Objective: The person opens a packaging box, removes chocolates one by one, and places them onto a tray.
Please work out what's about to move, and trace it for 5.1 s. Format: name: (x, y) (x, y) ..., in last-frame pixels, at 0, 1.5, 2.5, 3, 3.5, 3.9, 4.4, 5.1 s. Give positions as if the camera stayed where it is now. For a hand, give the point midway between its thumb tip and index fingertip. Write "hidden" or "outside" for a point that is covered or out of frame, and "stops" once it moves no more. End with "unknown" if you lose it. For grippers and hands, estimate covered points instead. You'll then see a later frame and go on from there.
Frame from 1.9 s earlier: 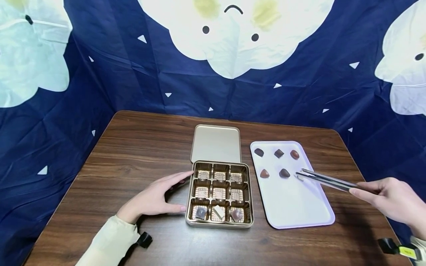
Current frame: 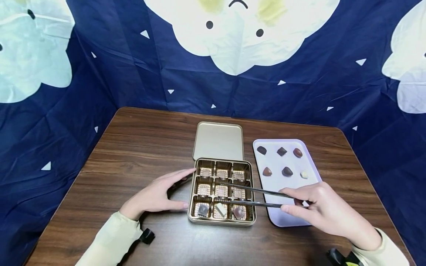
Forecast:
metal tongs: (258, 197) (232, 208) (230, 207) (235, 205) (246, 201) (262, 195) (302, 193) (317, 208)
dark square chocolate: (204, 210) (204, 210) (205, 210) (207, 208) (209, 202) (221, 192) (258, 183) (277, 197)
right hand: (276, 205) (244, 215) (242, 215) (245, 210) (256, 204) (276, 200) (319, 202) (333, 216)

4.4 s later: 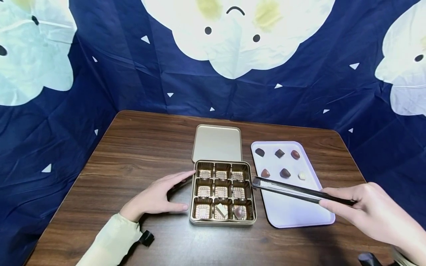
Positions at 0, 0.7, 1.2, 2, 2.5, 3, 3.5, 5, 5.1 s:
metal tongs: (300, 193) (314, 208) (308, 206) (307, 195) (287, 200) (265, 208) (255, 210) stops
dark square chocolate: (256, 183) (275, 198) (272, 197) stops
right hand: (316, 202) (330, 215) (322, 212) (324, 205) (304, 208) (279, 211) (265, 217) stops

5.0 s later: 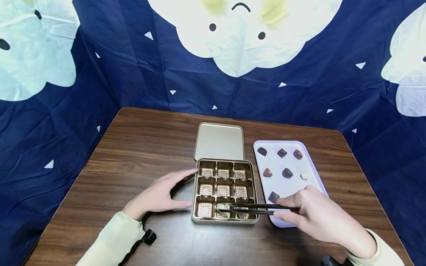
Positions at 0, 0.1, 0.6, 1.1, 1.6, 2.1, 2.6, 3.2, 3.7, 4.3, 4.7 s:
metal tongs: (257, 208) (258, 209) (267, 206) (295, 198) (316, 201) (334, 208) (339, 213) (342, 215) (325, 208) (300, 210) (288, 211)
white rectangular chocolate: (223, 208) (223, 208) (225, 204) (247, 189) (273, 186) (288, 194) (290, 193) (293, 195) stops
right hand: (269, 217) (271, 218) (281, 212) (311, 208) (335, 210) (352, 221) (358, 225) (361, 230) (345, 218) (315, 218) (303, 215)

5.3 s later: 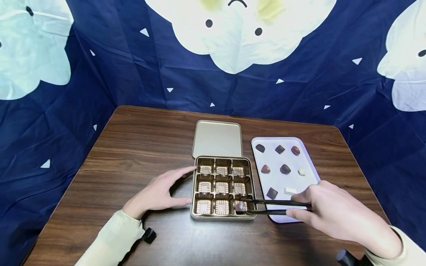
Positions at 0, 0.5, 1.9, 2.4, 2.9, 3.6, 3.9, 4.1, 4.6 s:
metal tongs: (274, 207) (268, 207) (282, 206) (295, 204) (327, 197) (349, 207) (343, 205) stops
reddish-brown chocolate: (240, 206) (241, 207) (244, 205) (252, 199) (282, 184) (309, 192) (305, 190) (302, 187) (302, 186)
right hand: (283, 212) (276, 214) (295, 213) (312, 210) (347, 206) (369, 220) (363, 221) stops

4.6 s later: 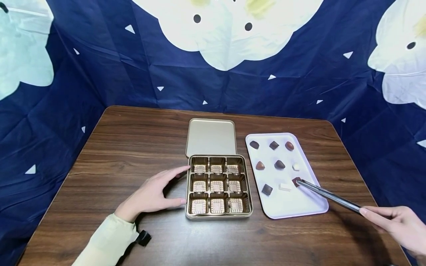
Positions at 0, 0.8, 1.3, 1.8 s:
metal tongs: (337, 199) (340, 181) (337, 172) (334, 173)
right hand: (357, 214) (355, 200) (347, 187) (342, 188)

